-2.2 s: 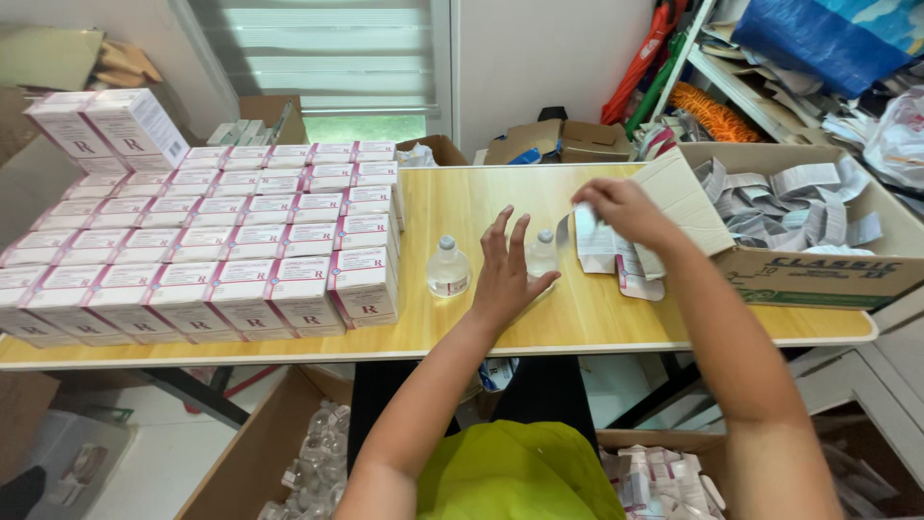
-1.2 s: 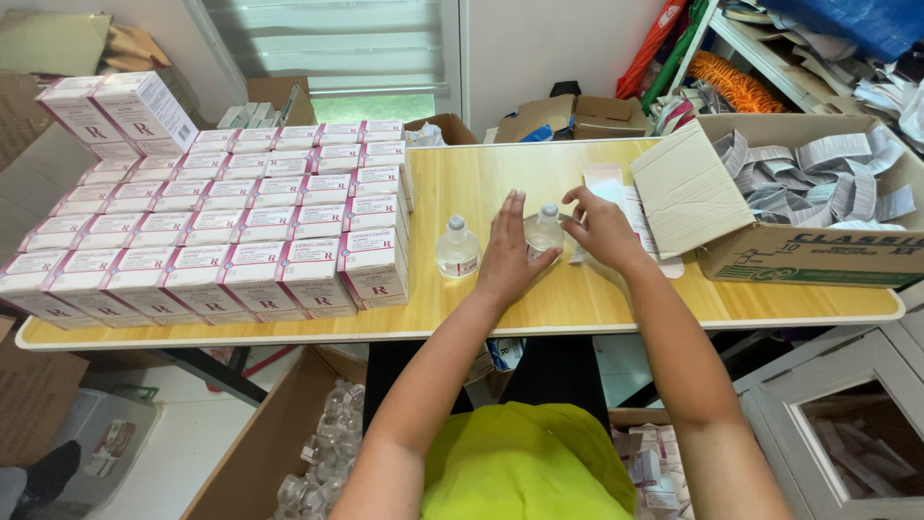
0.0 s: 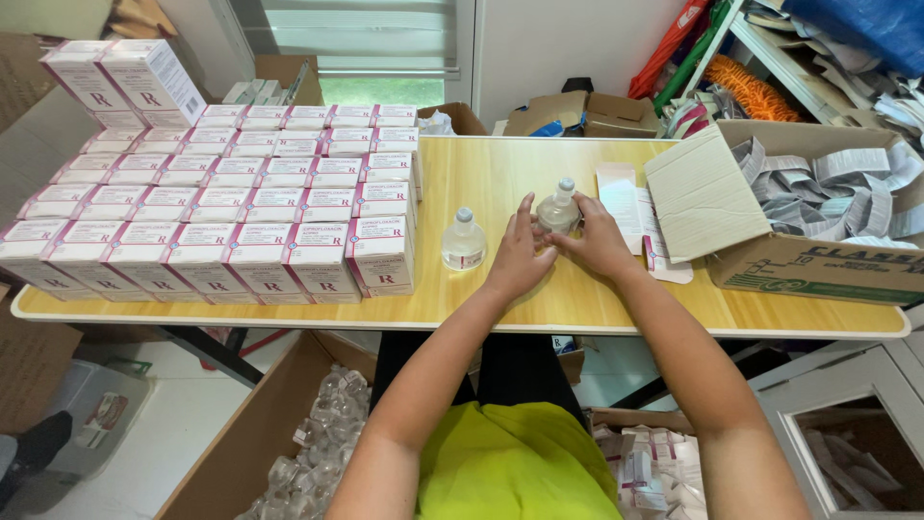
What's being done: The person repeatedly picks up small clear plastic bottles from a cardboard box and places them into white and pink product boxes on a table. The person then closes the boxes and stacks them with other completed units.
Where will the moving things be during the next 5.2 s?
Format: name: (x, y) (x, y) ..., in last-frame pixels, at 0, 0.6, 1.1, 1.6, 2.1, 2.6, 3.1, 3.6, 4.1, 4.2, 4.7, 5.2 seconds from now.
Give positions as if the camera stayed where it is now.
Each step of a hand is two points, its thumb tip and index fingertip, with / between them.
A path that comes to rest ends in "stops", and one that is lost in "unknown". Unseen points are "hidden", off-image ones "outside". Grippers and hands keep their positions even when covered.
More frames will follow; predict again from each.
small clear plastic bottle: (559, 209) (533, 228) (536, 229) (523, 223) (521, 221) (518, 219) (513, 216) (513, 216) (513, 216) (513, 216) (513, 216) (587, 213)
white and pink product box: (637, 220) (659, 217) (660, 224) (673, 125) (572, 224) (549, 262) (533, 284) (520, 300) (514, 271) (545, 217) (423, 185) (509, 205)
folded paper leaflet: (556, 227) (530, 245) (531, 246) (515, 238) hidden hidden hidden hidden hidden hidden (513, 267) (569, 249)
left hand: (555, 247)/(529, 191) (669, 224)/(656, 184) (649, 218)/(613, 178) (674, 140)/(604, 52) (614, 253)/(489, 137) (593, 282)/(562, 210) (584, 302)/(536, 223) (561, 279)/(530, 228) (494, 231)/(535, 229) (512, 287)/(495, 205) (475, 245)/(383, 192) (530, 265)/(462, 203)
right hand: (550, 239)/(574, 193) (521, 255)/(541, 204) (522, 258)/(541, 207) (516, 264)/(522, 221) (623, 219)/(621, 180) (620, 251)/(626, 174) (591, 254)/(568, 238) (591, 299)/(557, 261) (563, 301)/(567, 230) (561, 281)/(576, 205) (516, 274)/(561, 181) (520, 266)/(526, 235)

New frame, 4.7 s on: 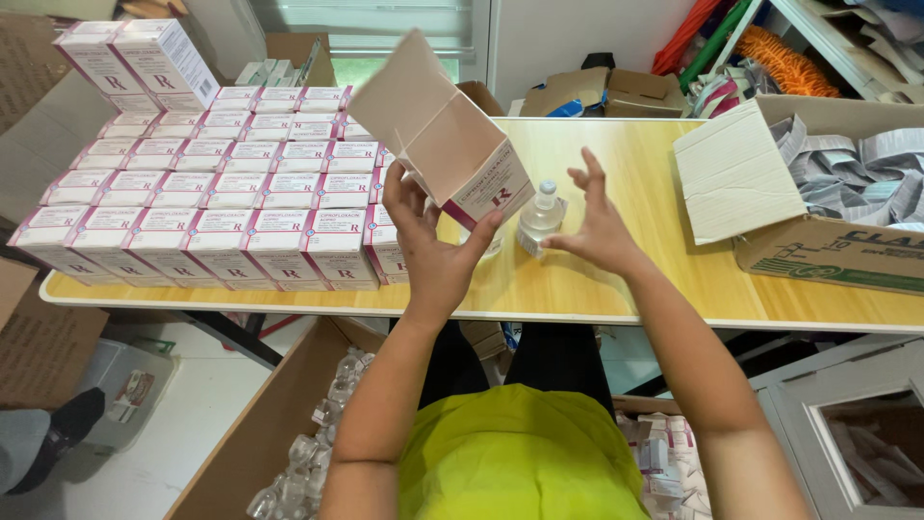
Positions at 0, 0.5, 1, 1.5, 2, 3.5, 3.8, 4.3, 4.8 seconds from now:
small clear plastic bottle: (543, 215) (616, 201) (722, 179) (662, 169) (607, 185) (610, 229) (606, 229) (599, 230) (592, 230)
white and pink product box: (459, 156) (537, 181) (585, 207) (593, 209) (587, 220) (599, 235) (586, 240) (582, 239) (582, 231)
folded paper leaflet: (534, 240) (597, 221) (684, 195) (631, 184) (594, 211) hidden hidden hidden hidden
left hand: (498, 218)/(400, 161) (555, 238)/(483, 172) (575, 253)/(570, 187) (603, 254)/(569, 201) (600, 250)/(570, 208) (595, 264)/(570, 234) (583, 269)/(563, 231) (577, 267)/(556, 228) (579, 258)/(552, 218)
right hand: (537, 247)/(588, 147) (541, 238)/(547, 205) (694, 217)/(695, 159) (624, 199)/(651, 143) (593, 223)/(608, 164) (608, 247)/(613, 214) (617, 250)/(586, 232) (619, 246)/(576, 229) (622, 224)/(594, 210)

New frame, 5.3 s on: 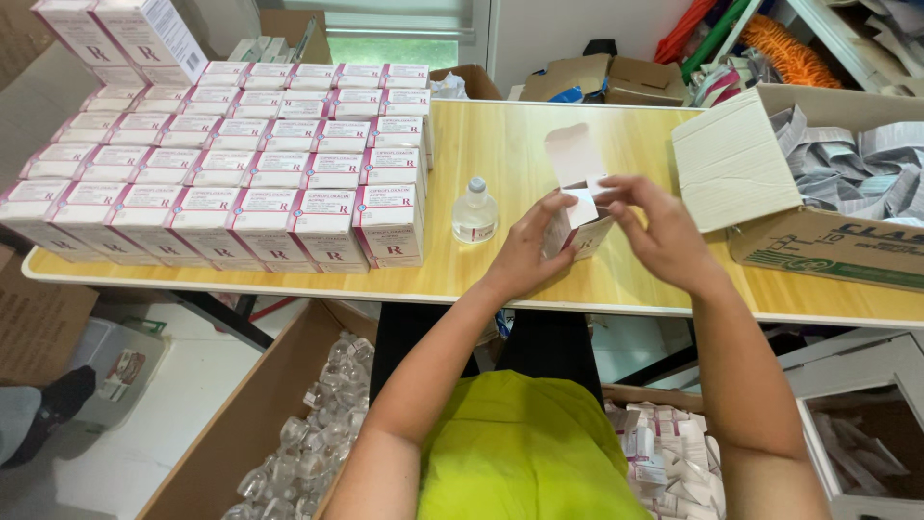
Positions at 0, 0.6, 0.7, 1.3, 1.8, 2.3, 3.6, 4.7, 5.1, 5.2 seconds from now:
small clear plastic bottle: hidden hidden hidden hidden hidden hidden (422, 98) (609, 115) (589, 156) (578, 165)
white and pink product box: (580, 221) (576, 224) (577, 225) (589, 218) (335, 5) (290, 11) (432, 17) (607, 117) (585, 159) (573, 170)
left hand: (573, 247)/(569, 200) (572, 250)/(558, 196) (573, 251)/(556, 198) (587, 242)/(575, 190) (271, 151)/(256, 132) (244, 90)/(225, 89) (410, 67)/(395, 27) (620, 148)/(602, 104) (605, 184)/(578, 142) (596, 184)/(567, 150)
right hand: (612, 207)/(605, 184) (607, 206)/(603, 196) (606, 214)/(604, 205) (610, 236)/(608, 198) (361, 15)/outside (299, 1)/outside outside (643, 95)/(604, 94) (610, 167)/(585, 172) (605, 167)/(592, 183)

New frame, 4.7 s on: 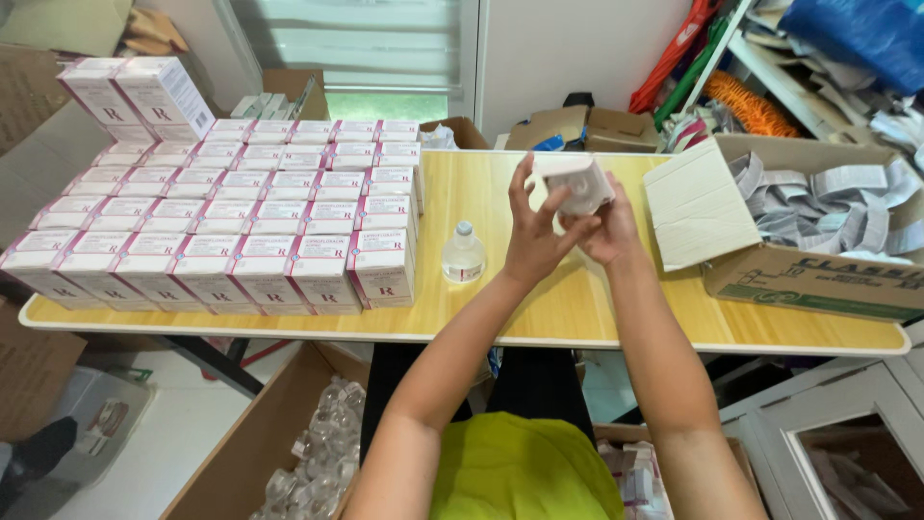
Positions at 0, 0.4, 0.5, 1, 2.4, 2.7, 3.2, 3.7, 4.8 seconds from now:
small clear plastic bottle: (576, 189) (560, 223) (551, 231) (546, 244) (557, 238) (625, 197) (611, 249) (602, 260) (600, 224)
white and pink product box: (575, 191) (557, 226) (546, 235) (544, 251) (554, 241) stops
left hand: (587, 220)/(567, 185) (576, 252)/(549, 213) (568, 251)/(539, 220) (562, 261)/(544, 229) (569, 274)/(538, 210) (566, 267)/(535, 207) (566, 266)/(540, 215) (566, 273)/(535, 217) (574, 271)/(537, 214)
right hand: (607, 170)/(572, 168) (581, 232)/(558, 235) (577, 232)/(565, 246) (576, 240)/(564, 231) (560, 250)/(566, 215) (646, 210)/(642, 176) (611, 262)/(611, 218) (584, 243)/(553, 241) (635, 203)/(586, 195)

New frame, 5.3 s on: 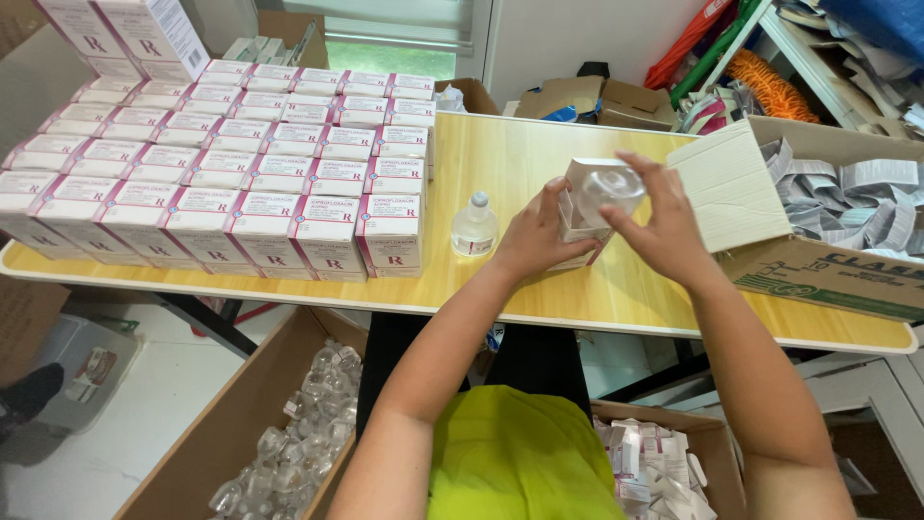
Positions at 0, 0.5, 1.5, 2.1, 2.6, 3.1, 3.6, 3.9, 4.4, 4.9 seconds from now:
small clear plastic bottle: (606, 195) (589, 213) (581, 215) (582, 215) (579, 215) hidden hidden hidden hidden hidden
left hand: (595, 242)/(562, 179) (595, 244)/(564, 180) (589, 252)/(560, 183) (583, 255)/(563, 188) (582, 253)/(555, 185) (584, 250)/(560, 183) (581, 243)/(574, 204) (580, 245)/(561, 190) (573, 238)/(567, 197) (568, 244)/(570, 203)
right hand: (608, 212)/(624, 161) (614, 210)/(621, 188) (585, 218)/(587, 201) (584, 240)/(598, 206) (605, 225)/(589, 179) (604, 217)/(604, 212) (621, 157)/(622, 150) (592, 205)/(589, 192) (591, 219)/(582, 213) (588, 233)/(581, 212)

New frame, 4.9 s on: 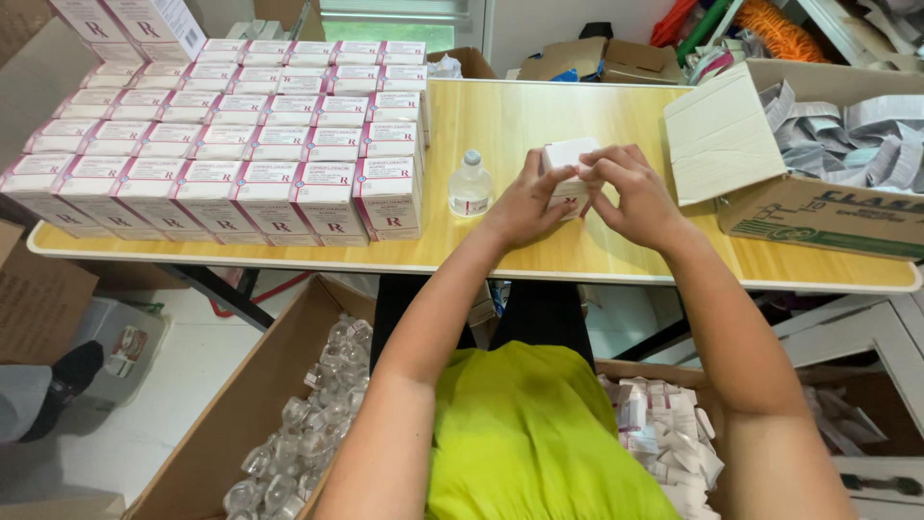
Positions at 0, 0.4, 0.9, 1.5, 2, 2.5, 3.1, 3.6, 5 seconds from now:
small clear plastic bottle: (469, 186) (469, 186) (469, 186) (469, 186) (469, 186) (469, 186) (469, 186) (559, 222) (540, 203)
white and pink product box: (572, 178) (591, 181) (615, 136) (525, 95) outside (248, 7) (198, 17) stops
left hand: (572, 209)/(574, 167) (582, 156)/(575, 134) (548, 146)/(593, 159) (520, 95)/(569, 99) (184, 64)/(198, 49) (271, 135)/(263, 124) (296, 110)/(277, 79) (578, 227)/(569, 155) (520, 178)/(517, 180)
right hand: (592, 197)/(584, 175) (588, 245)/(608, 155) (602, 161)/(621, 106) (570, 122)/(603, 25) (316, 14)/outside (293, 44)/outside (450, 158)/(442, 132) (605, 191)/(605, 168) (592, 212)/(593, 206)

